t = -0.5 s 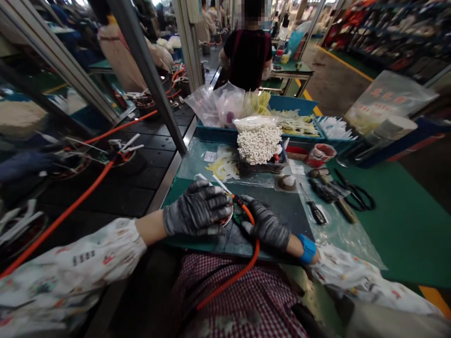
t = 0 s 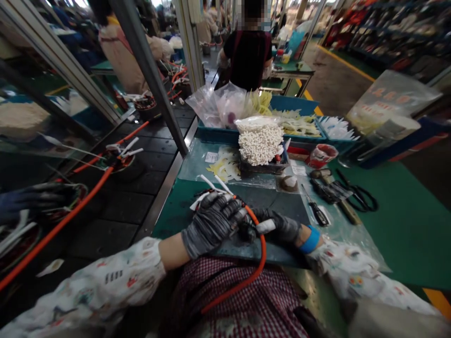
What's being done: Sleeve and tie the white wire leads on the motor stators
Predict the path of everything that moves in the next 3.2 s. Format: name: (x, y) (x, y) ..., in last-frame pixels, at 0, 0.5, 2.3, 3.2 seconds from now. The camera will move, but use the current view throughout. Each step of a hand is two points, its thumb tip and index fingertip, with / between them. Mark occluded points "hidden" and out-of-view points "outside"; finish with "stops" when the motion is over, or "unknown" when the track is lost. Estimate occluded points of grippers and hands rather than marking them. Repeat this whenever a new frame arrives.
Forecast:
motor stator with orange cable and white leads: (222, 216) (228, 210) (212, 212) (216, 212)
left hand: (239, 223)/(243, 214) (245, 217)/(246, 213) (221, 154)/(218, 153) (220, 235)/(224, 224)
right hand: (251, 232)/(241, 232) (257, 239)/(248, 222) (226, 212)/(230, 210) (236, 203)/(232, 199)

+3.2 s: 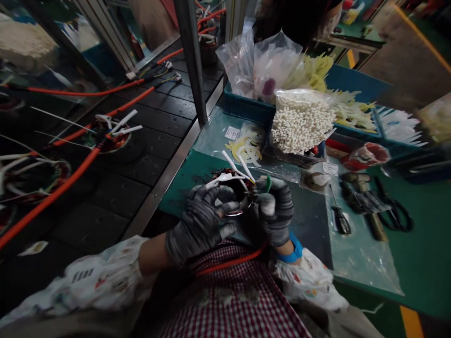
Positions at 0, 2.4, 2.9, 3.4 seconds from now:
motor stator with orange cable and white leads: (233, 193) hidden (259, 209) (248, 193)

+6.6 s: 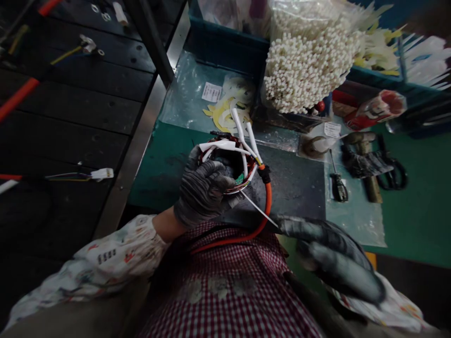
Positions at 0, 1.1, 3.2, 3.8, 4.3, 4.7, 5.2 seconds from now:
motor stator with orange cable and white leads: (228, 165) (227, 168) (221, 163) (222, 160) (222, 161) (222, 161) (217, 163)
white cable tie: hidden (243, 189) (255, 148) (257, 141) stops
white cable tie: hidden hidden hidden (241, 193) (234, 194) (229, 195) (224, 195)
left hand: (239, 190)/(233, 184) (240, 189)/(235, 185) (219, 183)/(213, 180) (217, 182)/(212, 178) (221, 187)/(215, 177) stops

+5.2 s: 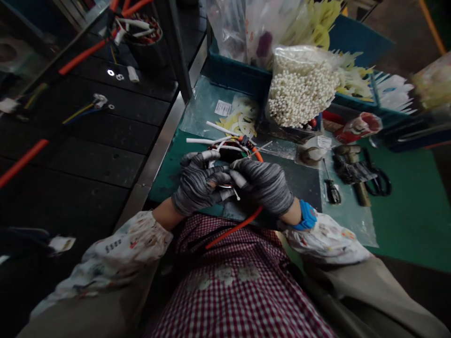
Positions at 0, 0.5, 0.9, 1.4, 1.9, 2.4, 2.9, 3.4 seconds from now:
motor stator with orange cable and white leads: (230, 165) (229, 166) (232, 162) (230, 163) (229, 164) (233, 169) (248, 191) (258, 189)
small white glue bottle: (316, 153) (316, 153) (316, 153) (316, 153) (280, 177) (246, 200) (254, 219) (275, 215)
white cable tie: (264, 146) (268, 145) (264, 145) (257, 151) (257, 145) (265, 171) (277, 184) (294, 201)
white cable tie: (235, 192) (237, 187) (238, 186) (229, 187) (232, 182) (235, 203) (251, 236) (256, 226)
left hand: (231, 184)/(226, 176) (234, 186)/(228, 177) (232, 185)/(230, 179) (228, 187)/(226, 181) (227, 154)/(228, 143) (226, 162)/(232, 142) (237, 205)/(252, 180) (252, 192)/(265, 169)
right hand: (231, 173)/(230, 170) (236, 172)/(235, 169) (235, 196)/(234, 186) (263, 144)/(253, 143) unknown

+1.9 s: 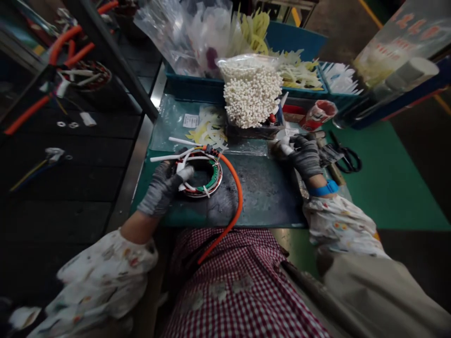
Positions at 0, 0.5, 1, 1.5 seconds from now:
motor stator with orange cable and white leads: (201, 175) (206, 179) (216, 199) (226, 194)
small white glue bottle: (255, 176) (227, 205) (235, 223) (255, 215)
white cable tie: (223, 151) (237, 174) (246, 184) (260, 199)
white cable tie: (206, 192) (214, 212) (223, 243) (228, 231)
left hand: (195, 166)/(197, 155) (197, 173)/(199, 153) (208, 215)/(218, 187) (221, 198)/(229, 173)

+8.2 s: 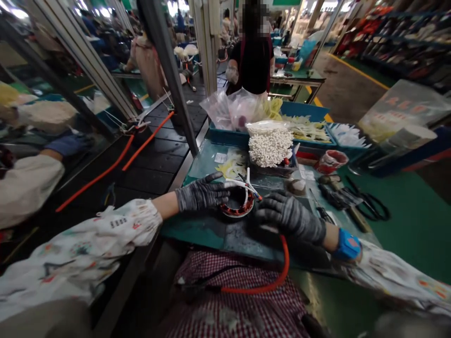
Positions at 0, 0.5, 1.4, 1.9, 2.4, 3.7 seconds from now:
motor stator with orange cable and white leads: (237, 201) (229, 215) (229, 214) (226, 213) (227, 214) (242, 219)
right hand: (258, 220)/(251, 214) (242, 217)/(230, 215) (254, 220)/(246, 212) (267, 217)/(264, 208) (256, 223)/(255, 210) (265, 229)/(253, 222)

